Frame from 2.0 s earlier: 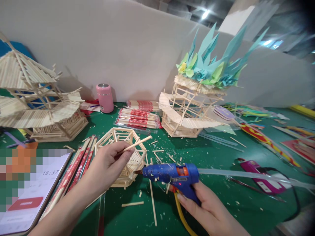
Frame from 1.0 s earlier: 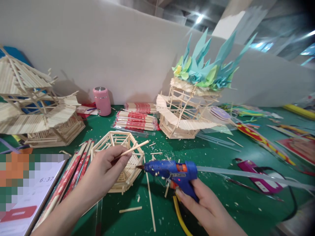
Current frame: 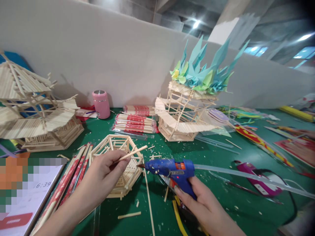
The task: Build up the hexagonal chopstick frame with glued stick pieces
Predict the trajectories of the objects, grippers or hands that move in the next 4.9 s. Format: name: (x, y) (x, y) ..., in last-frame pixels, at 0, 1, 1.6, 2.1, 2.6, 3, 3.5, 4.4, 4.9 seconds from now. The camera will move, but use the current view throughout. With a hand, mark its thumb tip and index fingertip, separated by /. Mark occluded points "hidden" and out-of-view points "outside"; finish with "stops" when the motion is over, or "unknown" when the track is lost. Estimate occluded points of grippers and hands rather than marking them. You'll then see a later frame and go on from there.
blue hot glue gun: (174, 170) (175, 170) (175, 171) (173, 176) (172, 175) (172, 175) (175, 184) (175, 181) (175, 171)
right hand: (177, 183)/(169, 175) (177, 186)/(169, 177) (177, 188)/(169, 179) (174, 191)/(167, 182) (174, 191)/(167, 182) (176, 194)/(168, 185) (177, 207)/(172, 194) (178, 202)/(169, 191) (176, 189)/(169, 176)

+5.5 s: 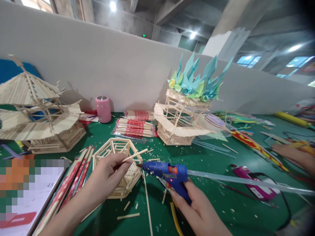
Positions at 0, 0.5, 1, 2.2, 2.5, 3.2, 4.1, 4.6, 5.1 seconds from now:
blue hot glue gun: (170, 173) (163, 174) (163, 174) (172, 177) (172, 177) (170, 182) (170, 178) (169, 187) (169, 183)
right hand: (173, 191)/(167, 180) (172, 190)/(158, 172) (171, 191)/(162, 176) (174, 192)/(167, 181) (174, 192)/(167, 182) (173, 198)/(165, 187) (172, 192)/(165, 182) (170, 205)/(162, 191) (171, 198)/(166, 196)

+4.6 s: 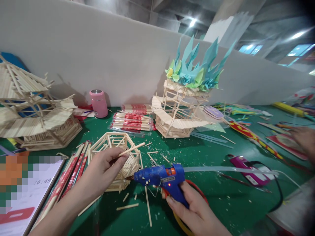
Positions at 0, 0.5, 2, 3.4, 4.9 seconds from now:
blue hot glue gun: (166, 178) (167, 174) (169, 164) (166, 174) (179, 151)
right hand: (168, 195)/(160, 182) (168, 189)/(163, 186) (169, 178)/(163, 169) (166, 192)/(160, 180) (182, 157)/(182, 157)

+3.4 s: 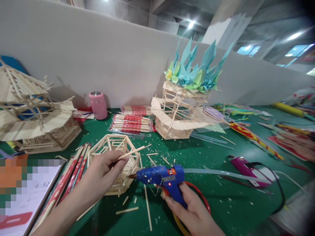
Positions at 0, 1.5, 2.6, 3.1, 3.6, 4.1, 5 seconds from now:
blue hot glue gun: (166, 177) (179, 153) (183, 153) stops
short wooden chopstick piece: (131, 152) (134, 154) (130, 158) (125, 211) (133, 205) stops
left hand: (127, 159)/(118, 174) (129, 158)/(122, 171) (128, 165)/(125, 176) (115, 185)/(125, 180) (120, 190)/(131, 181) stops
right hand: (167, 195)/(160, 182) (182, 159)/(182, 159) (132, 161)/(132, 164) (136, 158)/(137, 165) (136, 159)/(139, 167) (148, 156)/(141, 152) (137, 157)/(137, 153)

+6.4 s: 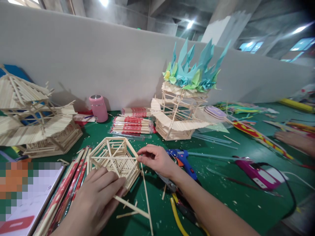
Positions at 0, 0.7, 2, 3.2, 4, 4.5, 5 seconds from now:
short wooden chopstick piece: (131, 206) (132, 203) (126, 212) (124, 214) (131, 208) (128, 210) (118, 225)
left hand: (119, 189)/(128, 183) (119, 190)/(125, 183) (113, 196)/(122, 190) (112, 196)/(119, 198) (119, 193)/(120, 197) (119, 194)/(120, 189) (110, 200)/(111, 192)
right hand: (136, 159)/(136, 157) (140, 160)/(136, 159) (139, 160)/(137, 165) (137, 165)/(135, 166) (136, 166)/(135, 167) (136, 167)/(135, 168) (127, 184)/(123, 179)

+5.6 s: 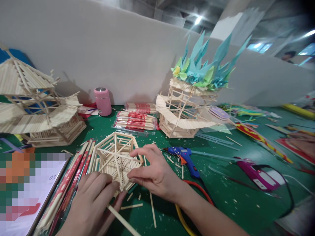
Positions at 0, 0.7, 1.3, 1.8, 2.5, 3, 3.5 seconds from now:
short wooden chopstick piece: (124, 222) (123, 223) (127, 214) (124, 210) (125, 211) (90, 204) (55, 197)
left hand: (117, 192)/(120, 189) (119, 192)/(119, 181) (118, 188)/(125, 186) (119, 185)/(125, 186) (121, 186)/(125, 179) unknown
right hand: (131, 180)/(128, 178) (145, 169)/(141, 158) (141, 165)/(137, 164) (139, 165)/(138, 165) (142, 162)/(136, 157) (155, 165)/(149, 155) (145, 160)/(141, 153)

